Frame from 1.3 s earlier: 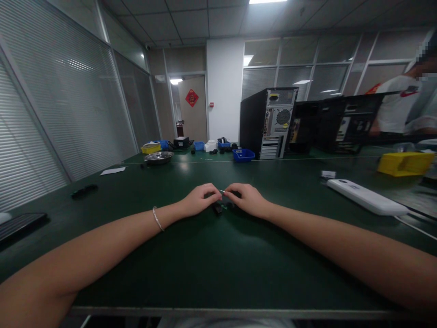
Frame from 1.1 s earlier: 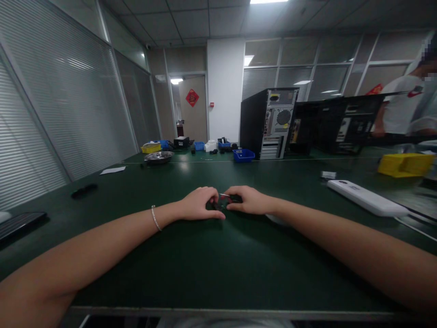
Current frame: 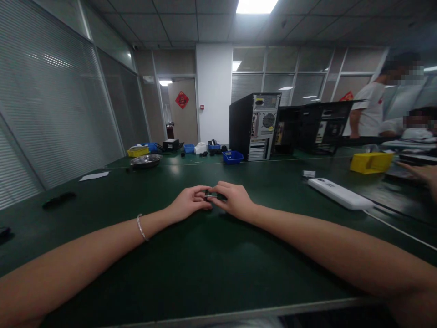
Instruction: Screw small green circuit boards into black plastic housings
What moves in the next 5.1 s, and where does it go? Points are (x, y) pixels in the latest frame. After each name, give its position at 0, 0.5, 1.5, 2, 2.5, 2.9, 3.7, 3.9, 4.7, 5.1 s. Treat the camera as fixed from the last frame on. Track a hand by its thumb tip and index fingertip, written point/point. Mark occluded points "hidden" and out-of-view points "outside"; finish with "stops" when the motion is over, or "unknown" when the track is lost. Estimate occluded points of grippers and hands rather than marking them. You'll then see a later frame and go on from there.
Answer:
black plastic housing: (206, 195) (208, 194) (202, 186) (195, 182) (203, 191) (203, 192) (205, 194) (205, 193) (200, 191) (203, 189)
left hand: (211, 206)/(214, 190) (210, 196)/(215, 193) (206, 190)/(210, 187) (195, 178)/(200, 178) (208, 193)/(214, 189) (206, 195)/(210, 191) (208, 199)/(213, 193) (208, 197)/(212, 191) (207, 197)/(201, 188) (206, 195)/(207, 183)
right hand: (211, 200)/(209, 194) (209, 201)/(208, 195) (212, 203)/(203, 185) (212, 202)/(205, 188) (213, 197)/(211, 193) (215, 193)/(218, 198) (214, 195)/(214, 200) (213, 194)/(215, 200) (213, 199)/(205, 195) (213, 198)/(206, 197)

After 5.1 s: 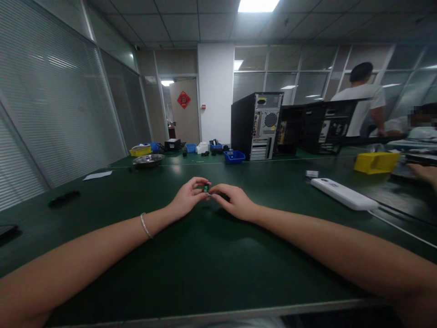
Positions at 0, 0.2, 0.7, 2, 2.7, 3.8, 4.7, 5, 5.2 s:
black plastic housing: (206, 189) (206, 189) (207, 191) (210, 194) (211, 192) (205, 207) (205, 203) (206, 196) (209, 194)
small green circuit board: (206, 189) (207, 189) (208, 192) hidden hidden (215, 209) (213, 208) (211, 201) (213, 196)
left hand: (208, 195)/(209, 182) (209, 195)/(212, 183) (209, 196)/(216, 188) (209, 195)/(215, 190) (211, 193)/(215, 188) (210, 196)/(215, 199) (208, 212)/(215, 200) (209, 206)/(214, 193) (213, 205)/(215, 190)
right hand: (215, 198)/(209, 196) (217, 192)/(213, 192) (217, 194)/(215, 195) (217, 195)/(215, 198) (216, 192)/(213, 197) (217, 192)/(215, 196) (218, 216)/(214, 210) (215, 207)/(212, 201) (215, 200)/(213, 192)

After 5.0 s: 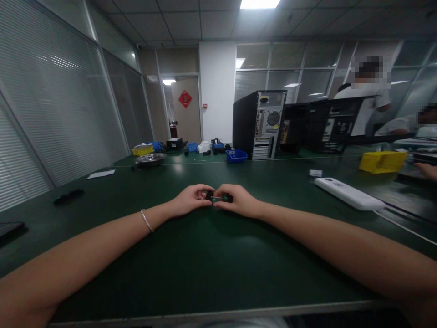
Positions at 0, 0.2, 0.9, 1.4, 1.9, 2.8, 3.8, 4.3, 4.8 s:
small black-handled screwdriver: (223, 199) (224, 194) (224, 193) (225, 192) (226, 190) (227, 190) (225, 191) (225, 194) (223, 199)
black plastic housing: (208, 195) (211, 193) (210, 194) (210, 192) (211, 191) (210, 190) (212, 190) (199, 182) (160, 173)
small green circuit board: (214, 200) (215, 195) (213, 194) (213, 192) (213, 190) (212, 190) hidden hidden hidden
left hand: (212, 205)/(216, 192) (215, 204)/(217, 189) (217, 206)/(215, 191) (218, 203)/(215, 188) (218, 203)/(214, 187) (218, 202)/(214, 187) (214, 191)/(216, 183) (202, 179)/(205, 176) (164, 166)/(163, 165)
right hand: (217, 206)/(215, 200) (218, 199)/(215, 191) (217, 199)/(215, 193) (218, 196)/(213, 188) (217, 194)/(214, 187) (218, 194)/(214, 187) (218, 195)/(213, 188) (216, 198)/(211, 187) (218, 203)/(212, 198)

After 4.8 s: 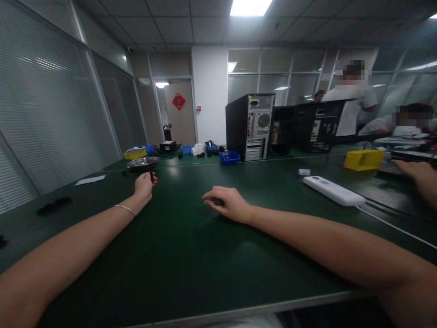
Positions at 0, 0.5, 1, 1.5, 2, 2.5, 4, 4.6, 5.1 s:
small black-handled screwdriver: (214, 200) (216, 192) (215, 190) (213, 196) stops
black plastic housing: (152, 177) (184, 184) (196, 193) stops
left hand: (156, 170)/(155, 169) (186, 180)/(192, 182) (201, 197)/(204, 192) (201, 197)/(204, 193) (202, 198)/(205, 194) (202, 200)/(205, 195) (201, 192)/(203, 188) (201, 194)/(203, 187) (201, 198)/(205, 186)
right hand: (209, 205)/(203, 200) (208, 200)/(206, 193) (211, 195)/(207, 190) (209, 197)/(207, 200) (209, 197)/(208, 201) (209, 198)/(208, 201) (208, 201)/(201, 197) (209, 200)/(202, 194) (210, 198)/(202, 190)

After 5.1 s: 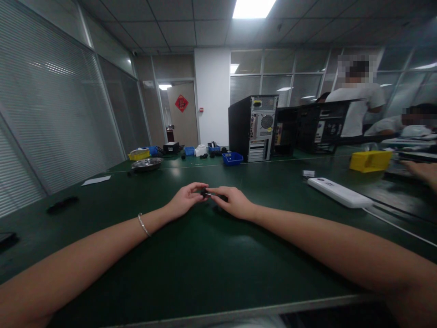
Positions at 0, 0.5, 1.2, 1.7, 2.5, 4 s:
small green circuit board: hidden (201, 192) (204, 196) (206, 197) hidden (215, 204)
left hand: (205, 198)/(209, 187) (204, 196)/(206, 192) (208, 202)/(211, 196) (207, 201)/(212, 196) (206, 196)/(212, 198) (208, 202)/(209, 201)
right hand: (214, 199)/(206, 191) (214, 195)/(208, 193) (215, 198)/(214, 201) (215, 199)/(214, 203) (216, 192)/(217, 200) (217, 210)/(211, 202)

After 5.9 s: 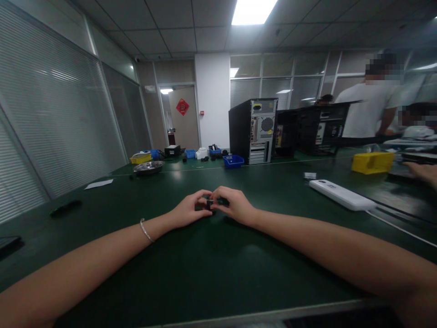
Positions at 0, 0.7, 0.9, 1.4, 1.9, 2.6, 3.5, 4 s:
black plastic housing: (208, 204) (207, 201) (206, 199) (173, 176) (162, 178) (207, 197) stops
small green circuit board: (210, 203) hidden hidden hidden hidden hidden (204, 194) (206, 196)
left hand: (212, 214)/(215, 197) (211, 206)/(216, 199) (209, 204)/(213, 195) (180, 177)/(179, 177) (168, 177)/(169, 178) (207, 196)/(214, 195) (208, 198)/(212, 195) (209, 200)/(212, 196)
right hand: (213, 208)/(215, 204) (212, 209)/(208, 203) (212, 209)/(206, 204) (215, 202)/(208, 195) (214, 205)/(210, 203) (216, 198)/(215, 203) stops

